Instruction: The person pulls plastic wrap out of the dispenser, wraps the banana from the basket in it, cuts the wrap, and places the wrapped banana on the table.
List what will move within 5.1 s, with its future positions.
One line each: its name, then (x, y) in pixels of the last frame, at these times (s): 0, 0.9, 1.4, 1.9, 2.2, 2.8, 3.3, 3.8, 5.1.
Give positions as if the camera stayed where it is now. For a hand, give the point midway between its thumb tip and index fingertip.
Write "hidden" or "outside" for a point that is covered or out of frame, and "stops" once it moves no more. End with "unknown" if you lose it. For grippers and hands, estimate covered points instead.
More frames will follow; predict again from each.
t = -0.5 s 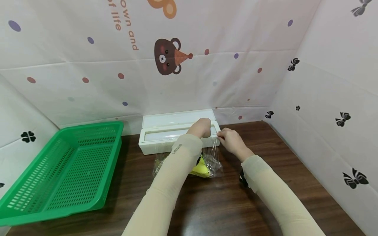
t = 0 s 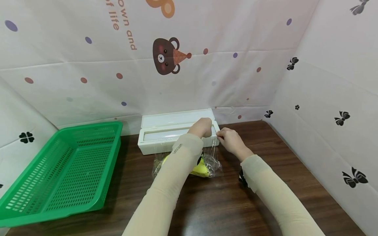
clear plastic wrap sheet: (209, 157) (211, 157) (212, 157) (212, 157) (212, 157) (213, 157) (213, 157) (211, 156) (202, 151)
left hand: (209, 133) (216, 133) (220, 133) (221, 132) (220, 132) (222, 132) (223, 132) (220, 134) (203, 135)

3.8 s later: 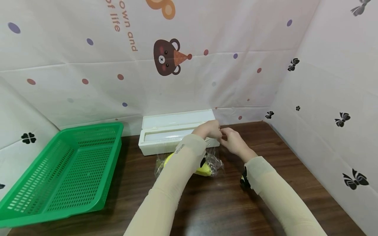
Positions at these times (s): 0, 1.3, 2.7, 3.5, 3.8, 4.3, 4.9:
clear plastic wrap sheet: (211, 157) (202, 151) (193, 151) (190, 152) stops
left hand: (220, 135) (203, 136) (186, 135) (176, 139) (173, 140) (166, 142) (159, 142)

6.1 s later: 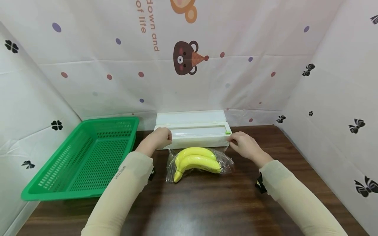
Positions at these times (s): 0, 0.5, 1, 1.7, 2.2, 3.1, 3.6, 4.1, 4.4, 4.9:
left hand: (170, 143) (168, 148) (169, 152) (168, 159) (171, 163) (179, 153) (194, 158) (191, 159) stops
right hand: (231, 142) (232, 144) (233, 149) (231, 156) (230, 160) (223, 145) (203, 155) (201, 158) stops

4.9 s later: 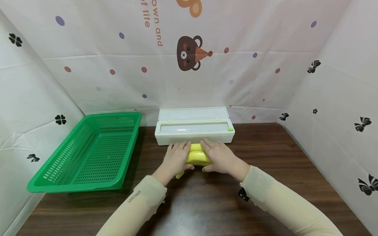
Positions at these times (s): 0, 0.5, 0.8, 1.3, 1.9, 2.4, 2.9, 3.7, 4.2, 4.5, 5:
yellow banana bunch: (197, 154) (195, 155) (196, 157) (198, 162) (198, 163) (199, 162) (199, 158) (196, 157) stops
clear plastic wrap sheet: (198, 155) (196, 155) (196, 158) (196, 163) (197, 164) (197, 164) (196, 163) (192, 165) stops
left hand: (193, 156) (189, 155) (189, 157) (188, 165) (186, 168) (188, 169) (190, 171) (190, 175) (185, 168) (179, 177) (183, 202)
right hand: (203, 156) (200, 155) (201, 155) (200, 154) (201, 155) (202, 167) (197, 175) (194, 177) stops

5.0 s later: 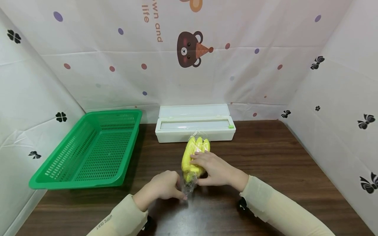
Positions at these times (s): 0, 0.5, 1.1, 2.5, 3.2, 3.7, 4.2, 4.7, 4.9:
clear plastic wrap sheet: (191, 165) (192, 164) (193, 160) (195, 157) stops
left hand: (183, 199) (184, 189) (189, 180) (192, 176) (189, 176) (191, 167) (189, 168) (192, 170) (192, 171)

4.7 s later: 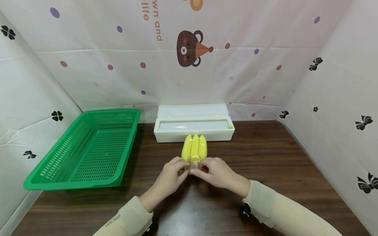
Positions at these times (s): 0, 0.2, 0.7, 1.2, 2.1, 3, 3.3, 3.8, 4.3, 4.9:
left hand: (191, 170) (192, 171) (193, 171) (194, 172) (192, 169) (198, 168) (198, 169) (189, 158) (189, 152) (183, 152)
right hand: (197, 175) (197, 172) (198, 173) (199, 173) (199, 172) (202, 167) (203, 168) (205, 167) (207, 170) (209, 163)

